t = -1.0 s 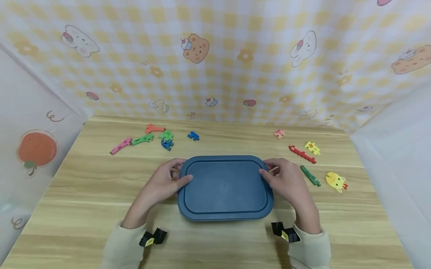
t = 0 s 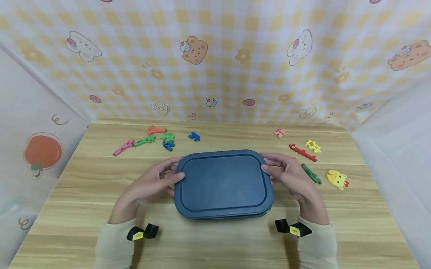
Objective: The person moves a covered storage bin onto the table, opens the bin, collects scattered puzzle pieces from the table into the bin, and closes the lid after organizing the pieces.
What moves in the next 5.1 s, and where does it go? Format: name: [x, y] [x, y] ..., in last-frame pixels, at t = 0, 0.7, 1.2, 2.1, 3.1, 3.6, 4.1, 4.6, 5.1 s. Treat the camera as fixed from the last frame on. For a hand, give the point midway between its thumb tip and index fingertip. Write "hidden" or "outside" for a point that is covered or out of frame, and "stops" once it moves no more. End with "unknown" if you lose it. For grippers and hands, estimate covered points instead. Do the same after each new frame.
dark blue plastic lid: [224, 183] [216, 179] [208, 181] [179, 184] hidden hidden [135, 195] stops
left hand: [180, 167] [175, 165] [164, 167] [134, 173] unknown
right hand: [260, 161] [255, 160] [260, 162] [260, 170] [262, 173] stops

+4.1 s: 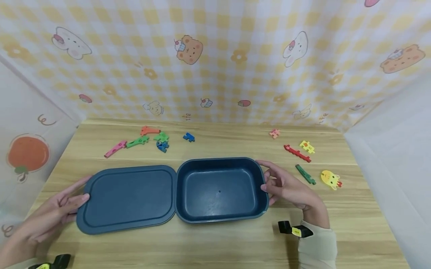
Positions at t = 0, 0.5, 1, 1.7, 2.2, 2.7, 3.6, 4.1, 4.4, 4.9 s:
left hand: [84, 186] [84, 191] [82, 194] [79, 190] [97, 182] [140, 172] [177, 176] stops

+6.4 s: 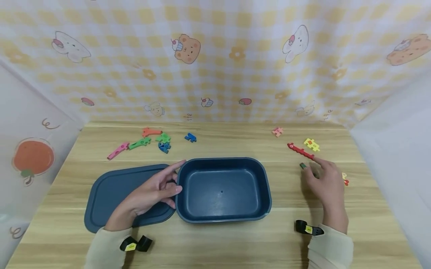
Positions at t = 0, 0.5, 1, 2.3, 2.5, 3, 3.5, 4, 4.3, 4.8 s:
long dark green puzzle piece: [305, 168] [310, 171] [308, 170] [303, 166] [300, 167] [299, 166] [291, 166] [280, 167] [276, 170] [262, 171]
right hand: [307, 163] [308, 168] [305, 168] [301, 161] [297, 160] [294, 157] [285, 157] [274, 160] [268, 163] [256, 169]

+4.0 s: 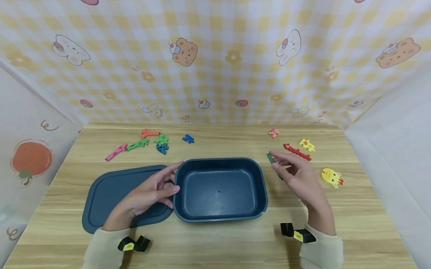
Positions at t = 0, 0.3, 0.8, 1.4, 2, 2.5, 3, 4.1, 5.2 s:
long dark green puzzle piece: [275, 165] [270, 169] [257, 170] [248, 171] [243, 173] [239, 174] [232, 178] [231, 184] [231, 184]
right hand: [269, 160] [264, 163] [252, 168] [242, 171] [238, 174] [232, 175] [227, 178] [278, 157] [329, 167]

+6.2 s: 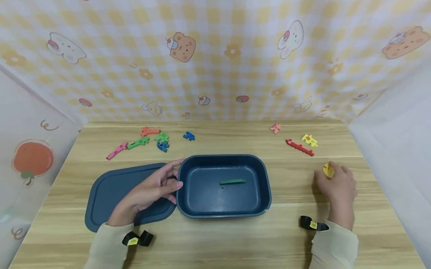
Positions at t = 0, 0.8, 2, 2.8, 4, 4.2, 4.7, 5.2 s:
yellow giraffe head puzzle piece: [329, 170] [328, 171] [328, 167] [311, 160] [278, 158] [275, 158] [261, 162] [249, 166]
right hand: [326, 166] [326, 168] [324, 163] [303, 158] [270, 161] [267, 162] [254, 165] [242, 171]

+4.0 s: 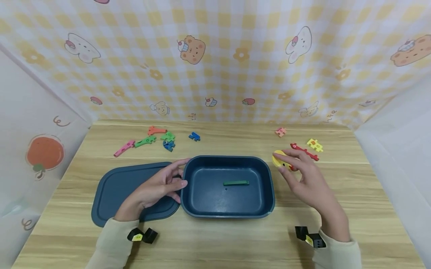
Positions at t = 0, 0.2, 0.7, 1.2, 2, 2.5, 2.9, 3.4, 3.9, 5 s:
yellow giraffe head puzzle piece: [283, 161] [280, 161] [266, 164] [254, 167] [241, 175] [218, 178] stops
right hand: [275, 164] [272, 165] [259, 167] [246, 173] [235, 181] [238, 177] [248, 168] [268, 153] [283, 144] [294, 147]

